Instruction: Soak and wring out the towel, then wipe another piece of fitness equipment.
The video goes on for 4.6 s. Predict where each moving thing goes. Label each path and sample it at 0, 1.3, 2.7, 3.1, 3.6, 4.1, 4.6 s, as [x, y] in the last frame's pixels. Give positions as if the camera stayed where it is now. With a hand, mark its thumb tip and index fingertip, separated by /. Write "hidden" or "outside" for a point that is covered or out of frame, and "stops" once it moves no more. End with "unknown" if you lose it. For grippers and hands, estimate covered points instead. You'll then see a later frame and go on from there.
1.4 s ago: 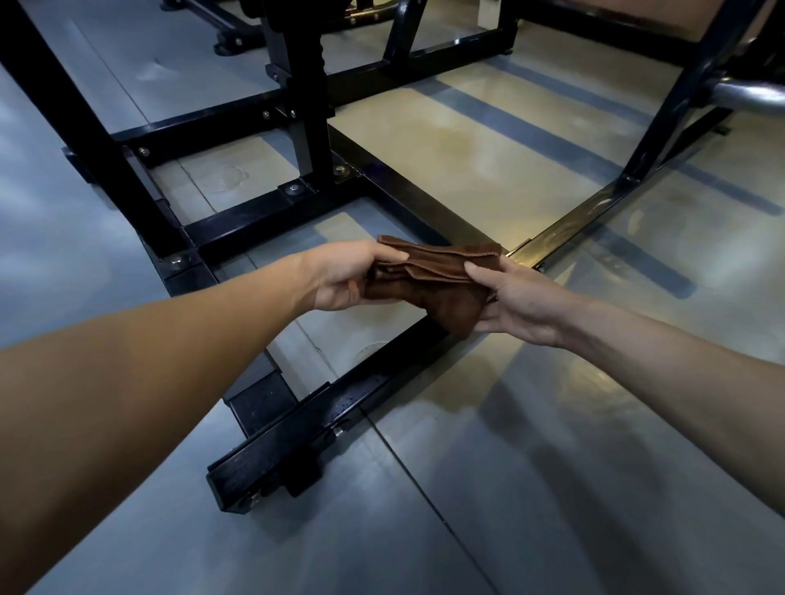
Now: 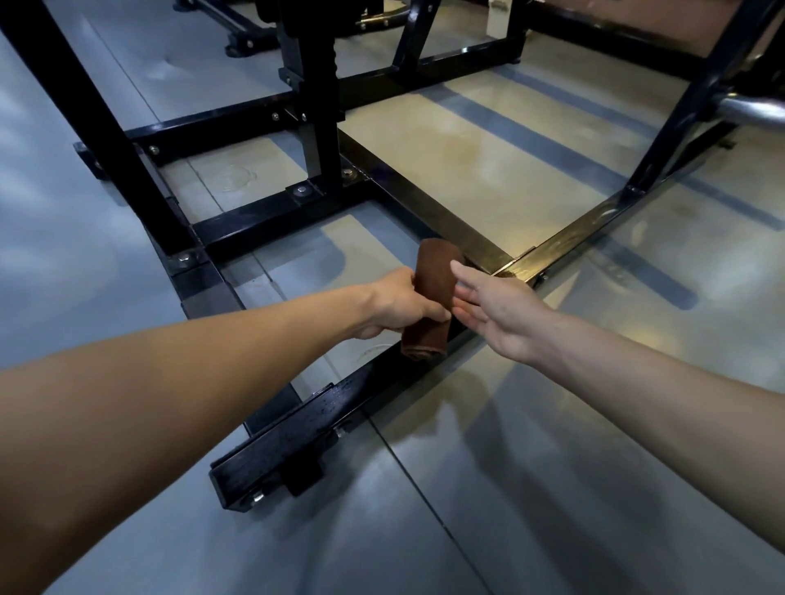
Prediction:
brown towel: [432, 298] [436, 288] [484, 289] [500, 274] [505, 266] [468, 298] [432, 323]
left hand: [448, 316]/[435, 296] [436, 267]/[438, 286] [472, 332]/[443, 325] [473, 327]/[444, 324] [472, 327]/[442, 322] [393, 374]/[386, 354] [283, 386]/[305, 384]
right hand: [452, 262]/[449, 277] [424, 283]/[430, 276] [491, 306]/[478, 284] [506, 295]/[495, 274] [510, 276]/[504, 257] [472, 308]/[469, 286] [438, 341]/[430, 313]

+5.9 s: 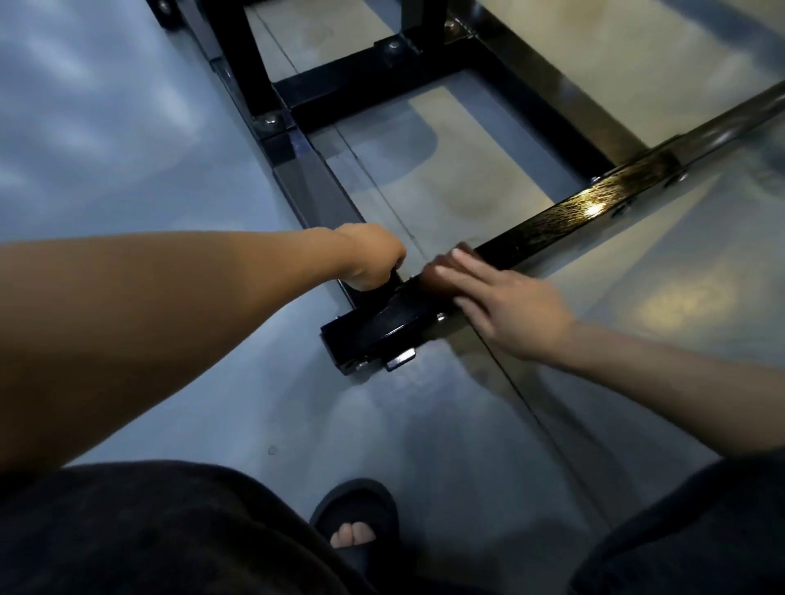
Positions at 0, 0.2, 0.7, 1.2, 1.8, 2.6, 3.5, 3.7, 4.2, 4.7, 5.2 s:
brown towel: [444, 272] [518, 226] [551, 210] [557, 209] [555, 204] [553, 211] [609, 173] [631, 157] [620, 211] [597, 266] [524, 244]
left hand: [376, 266]/[388, 267] [396, 257]/[399, 268] [458, 226]/[459, 241] [444, 249]/[452, 264] [445, 248]/[457, 263] [486, 245]/[471, 253] [545, 252]/[517, 238] [545, 250]/[515, 238] [549, 240]/[515, 214] [573, 218]/[568, 213] [512, 211]/[515, 220]
right hand: [452, 301]/[432, 272] [526, 245]/[521, 211] [556, 227]/[551, 197] [563, 226]/[558, 196] [560, 216]/[557, 188] [560, 236]/[546, 204] [623, 191]/[618, 167] [638, 171]/[637, 150] [621, 181]/[601, 178] [589, 232]/[554, 259] [525, 252]/[537, 209]

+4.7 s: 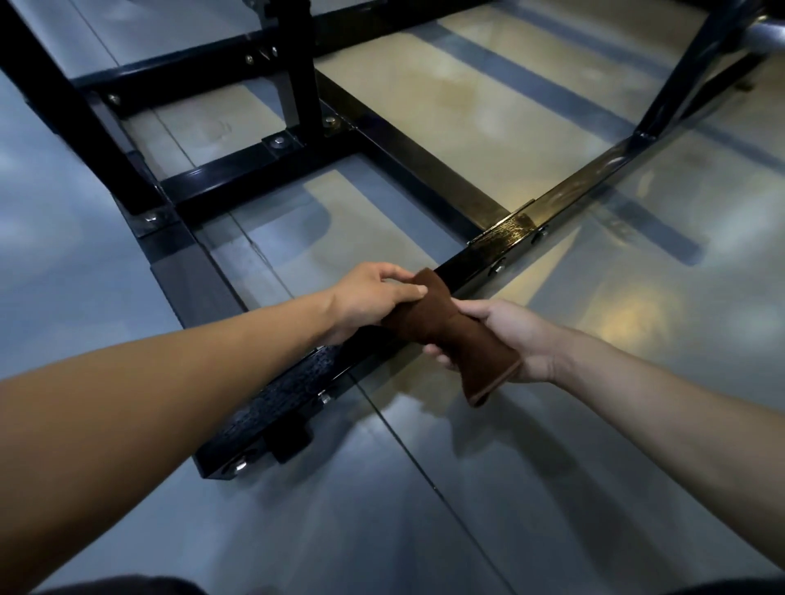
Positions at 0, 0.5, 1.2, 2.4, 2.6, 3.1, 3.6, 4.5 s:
brown towel: [456, 334] [389, 320] [281, 410] [354, 327] [475, 250] [457, 257] [511, 230] [554, 114]
left hand: [427, 291]/[424, 287] [375, 289]/[379, 297] [262, 352]/[269, 349] [365, 250]/[368, 265] [392, 252]/[394, 273] [421, 249]/[422, 265] [453, 250]/[449, 271] [543, 87]/[539, 112]
right hand: [443, 303]/[419, 330] [385, 329]/[396, 285] [329, 416]/[282, 378] [375, 342]/[366, 309] [483, 258]/[486, 231] [479, 269]/[457, 243] [538, 243]/[514, 216] [547, 65]/[526, 104]

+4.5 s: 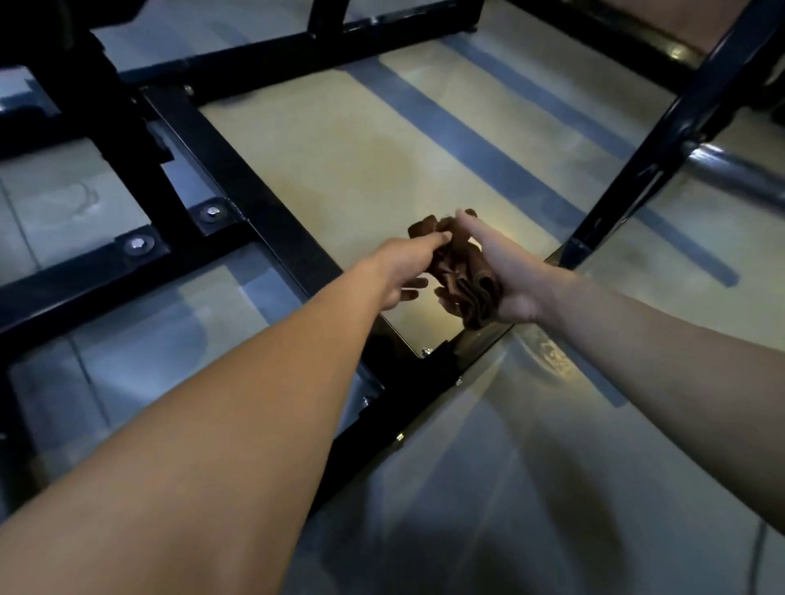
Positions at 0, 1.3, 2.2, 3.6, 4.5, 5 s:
brown towel: [461, 270] [415, 239] [463, 397] [446, 361] [453, 357] [448, 362]
left hand: [451, 232]/[449, 254] [418, 191]/[412, 196] [428, 402]/[445, 374] [415, 422]/[412, 342] [423, 417]/[414, 340] [422, 417]/[414, 341]
right hand: [451, 217]/[426, 261] [400, 251]/[392, 250] [453, 417]/[447, 378] [467, 388]/[447, 349] [468, 376]/[448, 346] [464, 379]/[445, 348]

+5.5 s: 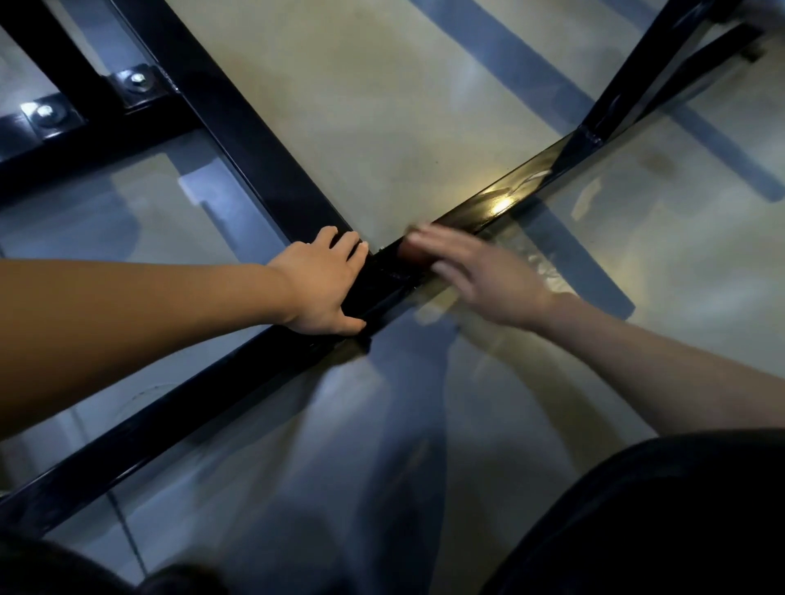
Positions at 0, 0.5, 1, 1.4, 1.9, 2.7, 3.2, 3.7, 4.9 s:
brown towel: [415, 249] [402, 251] [433, 231] [387, 259] [386, 256] [483, 194] [479, 200] [440, 266] [375, 247]
left hand: [367, 323]/[367, 235] [368, 321]/[367, 234] [368, 319]/[369, 232] [368, 320]/[367, 233] [366, 321]/[367, 234] [356, 330]/[354, 247] [366, 293]/[355, 215] [363, 253]/[389, 223] [353, 317]/[343, 232]
right hand: [432, 266]/[409, 233] [419, 269]/[398, 235] [446, 252]/[430, 219] [405, 280]/[388, 245] [403, 277]/[390, 242] [485, 206]/[491, 174] [487, 210]/[489, 179] [433, 232]/[421, 254] [392, 288]/[379, 241]

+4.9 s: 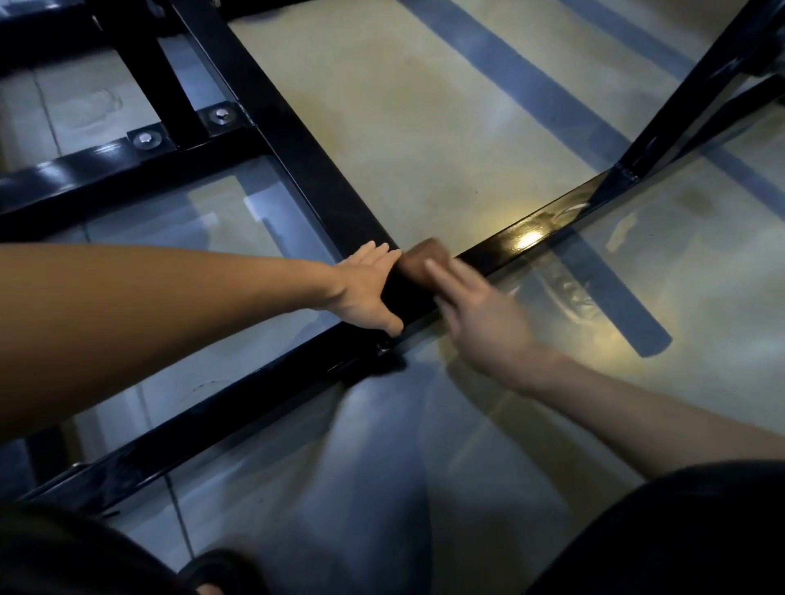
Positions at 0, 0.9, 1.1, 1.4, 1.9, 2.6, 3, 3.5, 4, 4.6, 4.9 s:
brown towel: [423, 264] [481, 232] [503, 230] [489, 244] [495, 249] [569, 201] [570, 203] [545, 208] [515, 207] [544, 210] [585, 177]
left hand: [399, 328]/[391, 250] [442, 327]/[424, 257] [449, 308]/[427, 275] [447, 305]/[422, 273] [448, 307]/[428, 273] [448, 299]/[432, 281] [455, 296]/[444, 289] [523, 271]/[492, 248] [515, 263]/[486, 253] [497, 282]/[459, 259] [488, 282]/[456, 261]
right hand: [437, 303]/[427, 259] [491, 266]/[483, 225] [519, 267]/[506, 222] [512, 281]/[494, 238] [524, 279]/[500, 241] [575, 233]/[574, 195] [572, 233]/[568, 198] [557, 238]/[550, 199] [530, 238]/[518, 199] [569, 237]/[548, 199] [599, 208]/[585, 176]

